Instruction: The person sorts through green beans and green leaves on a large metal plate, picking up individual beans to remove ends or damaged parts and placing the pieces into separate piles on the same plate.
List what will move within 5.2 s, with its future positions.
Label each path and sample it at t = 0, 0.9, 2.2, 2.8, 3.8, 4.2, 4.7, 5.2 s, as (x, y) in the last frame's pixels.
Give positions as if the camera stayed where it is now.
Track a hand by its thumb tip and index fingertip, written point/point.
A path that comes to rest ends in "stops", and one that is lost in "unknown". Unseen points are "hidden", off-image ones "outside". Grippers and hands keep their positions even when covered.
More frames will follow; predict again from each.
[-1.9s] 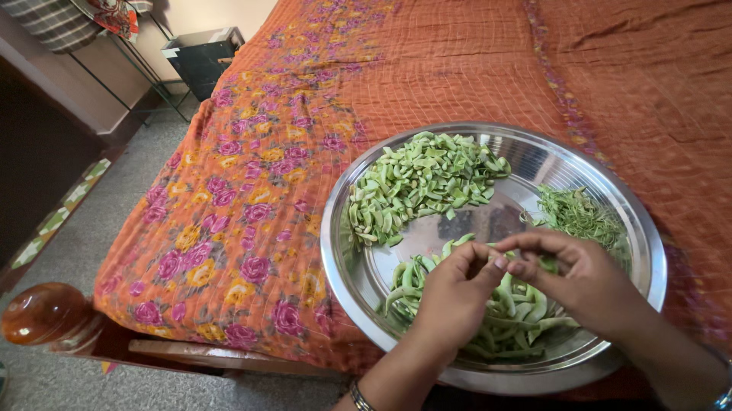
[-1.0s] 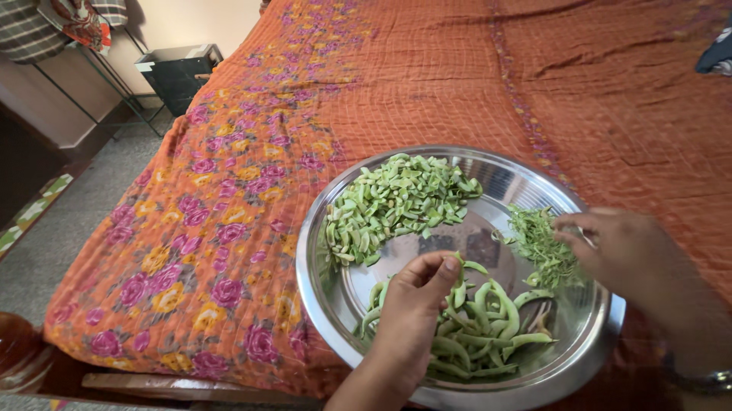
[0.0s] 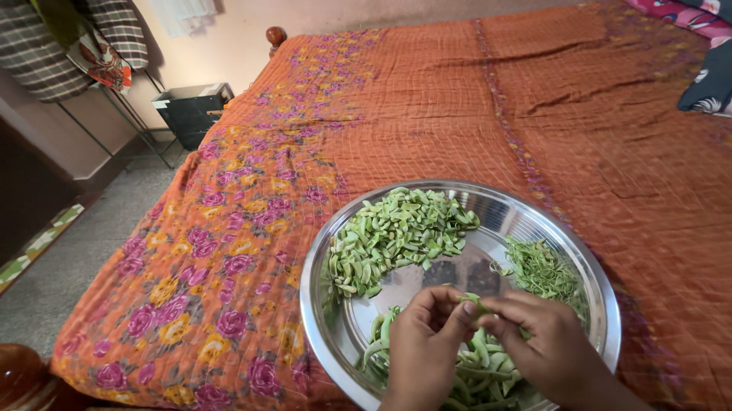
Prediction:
short green bean pod: (476, 306) (462, 318) (459, 339) (382, 279) hidden hidden hidden hidden
left hand: (471, 304)/(466, 302) (446, 336)/(441, 330) (445, 310)/(465, 310) (368, 259)/(391, 262) (457, 316)/(447, 288) (463, 320)/(451, 308) (461, 305)/(456, 297) (464, 313)/(456, 301)
right hand: (486, 324)/(484, 304) (479, 332)/(470, 318) (530, 268)/(501, 284) (499, 301)/(494, 303) (483, 340)/(462, 307) (486, 314)/(469, 287) (492, 311)/(477, 286) (483, 318)/(480, 303)

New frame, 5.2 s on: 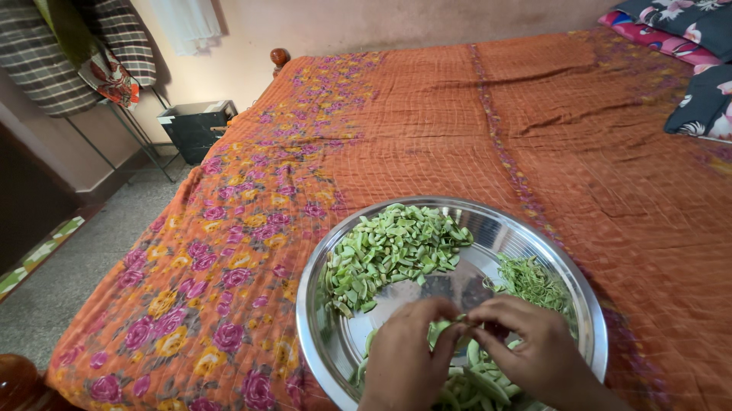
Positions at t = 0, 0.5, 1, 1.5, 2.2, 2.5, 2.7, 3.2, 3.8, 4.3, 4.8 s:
curved pale green bean pod: (468, 329) (460, 325) (476, 330) (387, 289) (447, 312) (454, 326) (459, 318) (463, 328) (474, 343) (422, 323) (416, 304)
left hand: (457, 327)/(449, 315) (438, 336)/(443, 328) (472, 329)/(485, 328) (368, 282)/(381, 271) (437, 310)/(431, 304) (464, 333)/(453, 312) (460, 326)/(456, 313) (459, 327)/(456, 321) (469, 332)/(472, 336) (407, 300)/(423, 307) (386, 284)/(390, 278)
right hand: (476, 333)/(473, 318) (470, 340)/(467, 315) (487, 323)/(496, 315) (540, 313)/(539, 310) (461, 335)/(455, 319) (469, 329)/(456, 315) (470, 323)/(468, 310) (467, 325)/(466, 310) (479, 337)/(493, 344) (484, 363)/(491, 361) (544, 266)/(546, 259)

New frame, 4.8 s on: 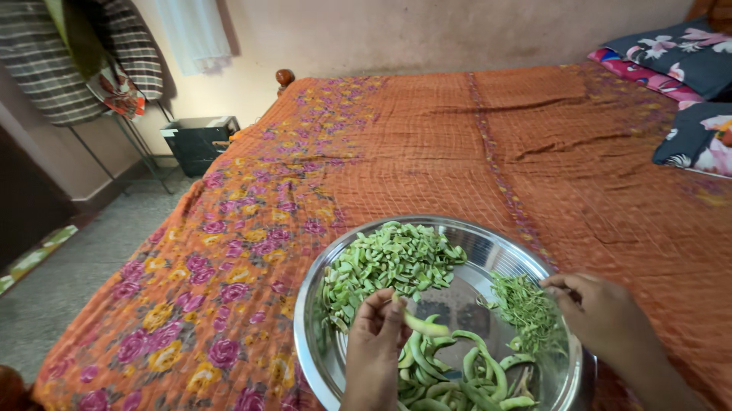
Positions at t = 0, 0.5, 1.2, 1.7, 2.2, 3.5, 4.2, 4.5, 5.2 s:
curved pale green bean pod: (421, 324) (459, 339) (479, 359) (475, 351) (487, 343) (470, 378) (467, 379) (456, 350) (459, 356)
left hand: (392, 303)/(396, 298) (446, 335)/(439, 325) (476, 366)/(466, 365) (476, 352)/(474, 352) (481, 368)/(470, 339) (462, 371)/(475, 354) (465, 378)/(472, 348) (469, 369)/(445, 332) (453, 374)/(446, 352)
right hand: (549, 291)/(551, 284) (475, 357)/(468, 335) (488, 361)/(476, 346) (551, 313)/(536, 309) (498, 340)/(482, 315) (483, 363)/(486, 358) (493, 342)/(472, 345) (472, 374)/(461, 347) (470, 358)/(468, 348)

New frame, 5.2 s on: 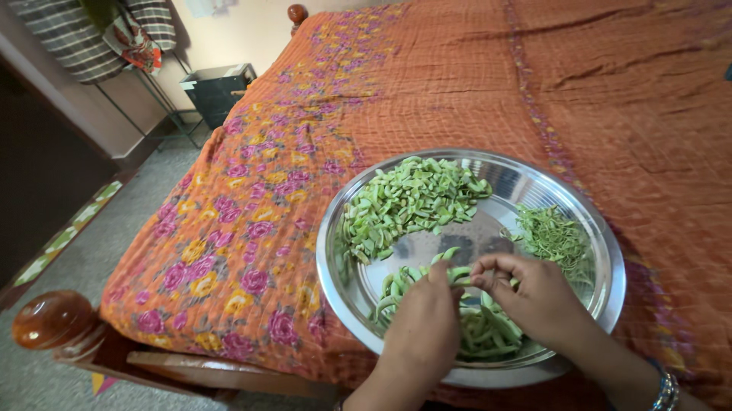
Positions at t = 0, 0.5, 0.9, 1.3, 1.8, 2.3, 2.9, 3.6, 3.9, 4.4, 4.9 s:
curved pale green bean pod: (463, 280) (459, 292) (478, 281) (444, 272) (461, 287) (463, 290) (457, 285) (460, 275) (464, 273) (458, 283) (478, 282)
left hand: (457, 296)/(451, 276) (446, 301)/(440, 302) (474, 280)/(477, 293) (459, 281)/(468, 269) (473, 294)/(467, 276) (469, 295)/(468, 281) (459, 289)/(462, 278) (458, 294)/(453, 259) (465, 287)/(455, 268) (445, 293)/(444, 290) (455, 286)/(461, 286)
right hand: (474, 281)/(474, 274) (468, 300)/(464, 285) (496, 282)/(496, 269) (508, 258)/(489, 263) (490, 271)/(472, 279) (483, 282)/(473, 280) (491, 278)/(473, 275) (473, 293)/(469, 281) (485, 268)/(473, 267) (471, 298)/(463, 278) (490, 284)/(484, 269)

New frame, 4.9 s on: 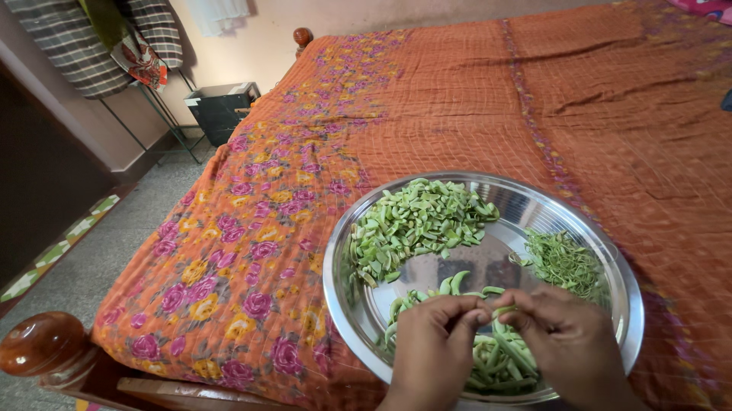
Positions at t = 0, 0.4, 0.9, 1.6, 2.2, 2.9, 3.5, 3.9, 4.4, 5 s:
curved pale green bean pod: (500, 312) (503, 298) (493, 308) (501, 318) (494, 315) (487, 319) (485, 318) (480, 325) (515, 324) hidden
left hand: (476, 315)/(483, 316) (482, 312)/(479, 297) (485, 317)/(491, 306) (490, 319)/(485, 307) (496, 324)/(498, 282) (496, 325)/(497, 304) (480, 321)/(484, 313) (477, 328)/(483, 313) (471, 314)/(479, 306) (477, 325)/(474, 304)
right hand: (511, 314)/(505, 298) (518, 292)/(495, 296) (506, 307)/(497, 324) (510, 302)/(481, 307) (504, 314)/(492, 317) (506, 317)/(481, 315) (492, 325)/(474, 323) (488, 327)/(475, 321) (504, 310)/(503, 319) (502, 303)/(491, 319)

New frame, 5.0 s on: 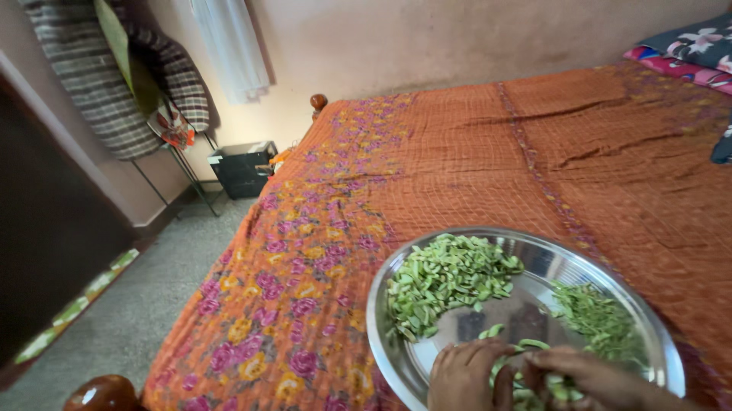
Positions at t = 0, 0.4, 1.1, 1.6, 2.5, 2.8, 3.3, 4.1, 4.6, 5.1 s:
flat green bean pod: hidden hidden hidden hidden (502, 364) (538, 359) (549, 347) (484, 322) (524, 351) (557, 351)
left hand: (514, 373)/(508, 352) (495, 389)/(476, 361) (493, 399)/(465, 364) (455, 357)/(455, 336) (499, 371)/(494, 355) (535, 369)/(529, 355) (546, 358)/(540, 355) (460, 299)/(463, 301) (501, 319)/(500, 318) (575, 363)/(555, 344)
right hand: (532, 350)/(523, 367) (435, 249)/(441, 260) (501, 287)/(492, 283) (532, 346)/(517, 335) (514, 371)/(507, 354) (552, 369)/(545, 350) (563, 369)/(566, 356) (599, 316)/(596, 303) (560, 367)/(552, 349) (577, 361)/(570, 344)

